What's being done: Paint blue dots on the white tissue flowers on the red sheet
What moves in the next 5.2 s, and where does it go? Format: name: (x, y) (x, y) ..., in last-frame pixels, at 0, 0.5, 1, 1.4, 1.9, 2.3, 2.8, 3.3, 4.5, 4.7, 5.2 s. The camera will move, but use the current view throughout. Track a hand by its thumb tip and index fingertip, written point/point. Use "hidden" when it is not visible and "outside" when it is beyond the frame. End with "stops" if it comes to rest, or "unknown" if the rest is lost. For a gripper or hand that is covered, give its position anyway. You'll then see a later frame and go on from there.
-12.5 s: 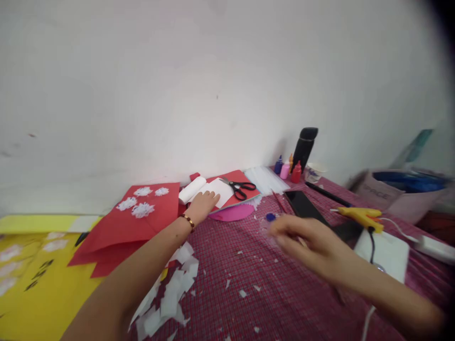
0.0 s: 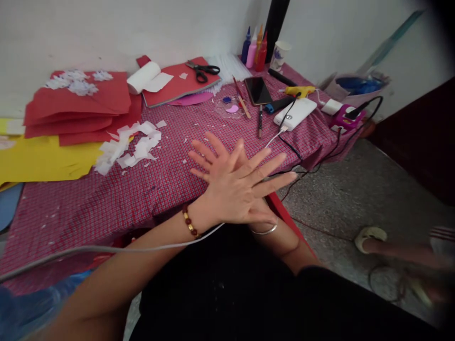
white tissue sheet: hidden hidden hidden (196, 135) (188, 117) (181, 124) (180, 119) (176, 120) (170, 130) (172, 129) (168, 117)
right hand: (220, 185)/(212, 185) (248, 155)/(256, 149) unknown

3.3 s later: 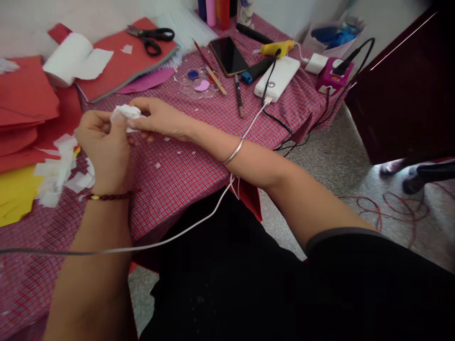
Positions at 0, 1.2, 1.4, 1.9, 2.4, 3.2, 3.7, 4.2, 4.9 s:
white tissue sheet: (127, 116) (121, 131) (124, 129) (111, 113) (123, 130) (148, 95) (133, 115) (129, 109) (115, 128)
right hand: (129, 122)/(130, 120) (120, 141)/(118, 136) (133, 134)/(128, 130) (128, 107)/(139, 112) (137, 99)/(143, 97) (148, 85)/(148, 84) (137, 95)/(141, 95) (140, 88)/(145, 89) (131, 146)/(105, 102)

